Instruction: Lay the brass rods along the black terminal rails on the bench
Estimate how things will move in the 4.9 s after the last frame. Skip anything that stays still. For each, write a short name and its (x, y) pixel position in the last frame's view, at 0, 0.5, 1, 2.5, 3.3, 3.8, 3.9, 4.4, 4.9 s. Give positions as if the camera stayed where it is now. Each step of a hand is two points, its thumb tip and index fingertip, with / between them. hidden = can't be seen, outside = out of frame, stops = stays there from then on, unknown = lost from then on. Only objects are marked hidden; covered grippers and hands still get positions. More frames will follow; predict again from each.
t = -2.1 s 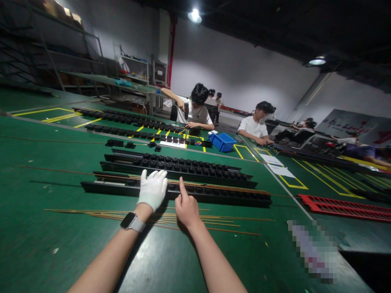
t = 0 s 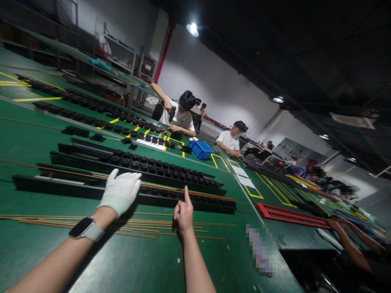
black terminal rail with brass rods: (150, 193) (150, 193) (150, 193) (150, 193) (150, 193) (155, 195) (155, 195) (161, 198) (173, 158)
left hand: (140, 182)/(143, 176) (140, 182)/(143, 177) (140, 182)/(143, 176) (140, 182)/(143, 176) (149, 193)/(150, 173) (133, 202)/(151, 179) (133, 202)/(150, 179) (132, 201)/(150, 182) (148, 159)/(161, 145)
right hand: (180, 200)/(187, 189) (192, 202)/(197, 191) (203, 203)/(207, 192) (235, 208)/(238, 199) (208, 210)/(209, 185) (205, 212)/(202, 191) (206, 212)/(202, 191) (208, 211)/(204, 195) (209, 177)/(207, 164)

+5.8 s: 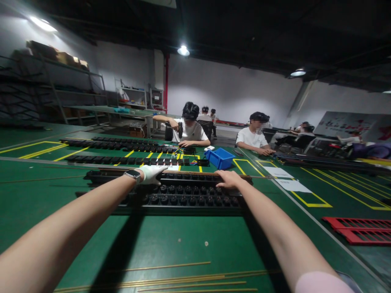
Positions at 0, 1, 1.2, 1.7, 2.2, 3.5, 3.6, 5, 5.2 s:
black terminal rail with brass rods: (174, 177) (172, 193) (172, 192) (173, 193) (174, 194) (168, 193) stops
black terminal rail: (171, 204) (171, 204) (171, 204) (171, 204) (171, 204) (171, 204) (171, 204) (157, 233) (157, 233)
thin brass rod: hidden hidden hidden hidden hidden (176, 274) (176, 275) (142, 219) (142, 218)
left hand: (159, 185)/(168, 166) (154, 202)/(164, 182) (155, 201)/(164, 180) (154, 203)/(164, 183) (156, 202)/(165, 182) (156, 280)/(161, 273) (154, 281)/(158, 275) (129, 221)/(137, 217) (128, 222)/(137, 217)
right hand: (218, 186)/(215, 173) (222, 203)/(218, 187) (223, 202)/(219, 186) (221, 204)/(216, 188) (223, 206)/(215, 185) (200, 278)/(189, 279) (202, 281)/(190, 282) (157, 221)/(145, 219) (157, 221)/(146, 219)

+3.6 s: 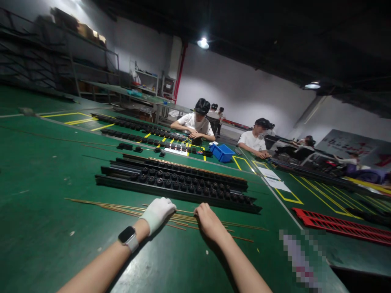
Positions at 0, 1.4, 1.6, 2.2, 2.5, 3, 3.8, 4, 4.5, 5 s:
black terminal rail: (179, 190) (173, 191) (172, 191) (170, 197) (169, 198) (170, 201) (172, 199) stops
thin brass rod: (186, 212) (165, 178) (165, 178) (166, 184) (166, 186) (167, 188) (170, 187) (169, 187) (173, 189) (174, 188)
left hand: (173, 212)/(174, 211) (158, 178)/(162, 177) (158, 178)/(162, 177) (160, 184)/(163, 184) (160, 187)/(163, 187) (158, 191)/(163, 190) (155, 200)/(168, 186) (162, 201)/(169, 185) (166, 200)/(168, 185) (167, 200)/(168, 184)
right hand: (202, 217)/(194, 216) (176, 181)/(168, 179) (176, 181)/(169, 179) (176, 187)/(169, 185) (177, 189)/(169, 187) (177, 191)/(168, 189) (177, 191)/(170, 188) (177, 190)/(170, 187) (200, 202)/(203, 184) (187, 209)/(193, 187)

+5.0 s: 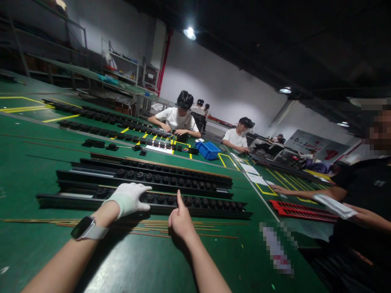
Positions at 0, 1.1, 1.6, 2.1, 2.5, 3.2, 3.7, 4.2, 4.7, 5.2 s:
left hand: (148, 206)/(151, 188) (148, 206)/(150, 188) (153, 194)/(153, 180) (140, 185)/(138, 178) (133, 182)/(129, 177) (140, 187)/(140, 180) (145, 189)/(147, 186) stops
right hand: (173, 215)/(179, 190) (164, 209)/(166, 186) (159, 205)/(158, 191) (160, 206)/(158, 191) (159, 205)/(158, 190) (159, 205)/(158, 189) (158, 203)/(160, 186) unknown

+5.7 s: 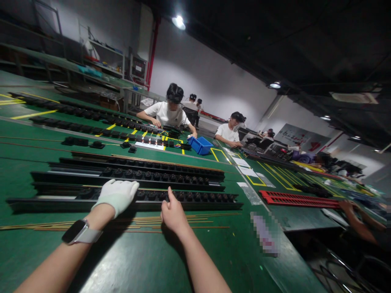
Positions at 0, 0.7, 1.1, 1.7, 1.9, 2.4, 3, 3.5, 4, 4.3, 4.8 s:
left hand: (135, 188)/(136, 191) (151, 190)/(155, 180) (151, 196)/(155, 184) (139, 194)/(139, 181) (129, 193)/(128, 180) (111, 189)/(105, 176) (134, 200)/(135, 184) stops
right hand: (162, 202)/(170, 186) (156, 202)/(159, 187) (158, 204)/(159, 188) (160, 204)/(159, 189) (160, 204)/(159, 188) (160, 204)/(159, 188) (155, 202)/(157, 186) (139, 205)/(141, 183) (152, 205)/(152, 184) (158, 205)/(157, 185) (166, 206)/(163, 186)

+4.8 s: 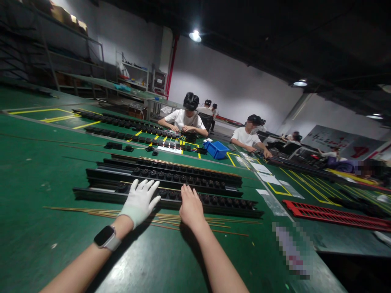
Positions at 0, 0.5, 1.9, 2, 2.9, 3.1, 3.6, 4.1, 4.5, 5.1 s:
left hand: (158, 196)/(159, 183) (159, 196)/(159, 183) (162, 199)/(163, 186) (162, 199)/(163, 186) (157, 194)/(155, 180) (154, 193)/(147, 179) (147, 192)/(138, 179) (151, 195)/(140, 179) (159, 200)/(153, 180) (157, 205)/(157, 186)
right hand: (185, 205)/(182, 187) (185, 206)/(181, 187) (174, 203)/(172, 188) (173, 200)/(171, 187) (170, 201)/(166, 188) (170, 201)/(166, 188) (170, 201)/(166, 188) (171, 201)/(166, 188) (170, 201)/(165, 188) (162, 204)/(159, 186)

